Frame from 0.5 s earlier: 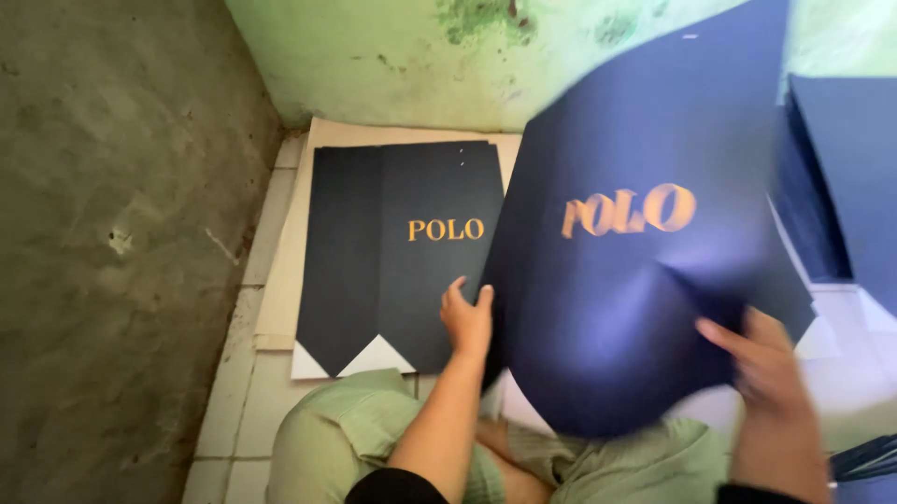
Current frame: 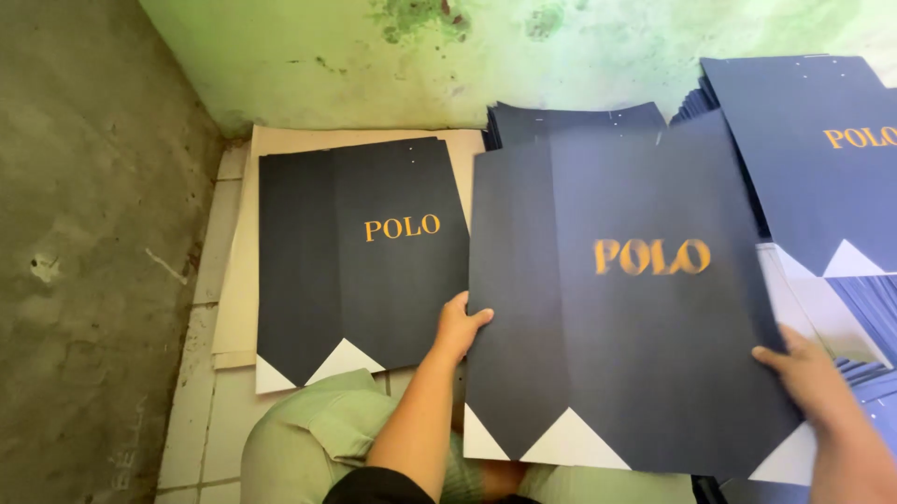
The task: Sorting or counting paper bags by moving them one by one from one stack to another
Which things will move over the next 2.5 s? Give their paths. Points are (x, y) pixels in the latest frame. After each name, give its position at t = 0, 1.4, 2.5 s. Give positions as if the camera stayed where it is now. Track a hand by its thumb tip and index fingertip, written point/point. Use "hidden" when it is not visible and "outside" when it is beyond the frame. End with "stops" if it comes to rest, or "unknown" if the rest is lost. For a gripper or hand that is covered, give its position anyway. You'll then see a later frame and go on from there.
navy POLO paper bag: (628, 301) (616, 265) (627, 276)
left hand: (489, 316)/(483, 299) (484, 314)/(489, 303) (501, 329)/(500, 306)
right hand: (760, 357)/(762, 325) (741, 342)/(740, 319) (749, 399)/(759, 384)

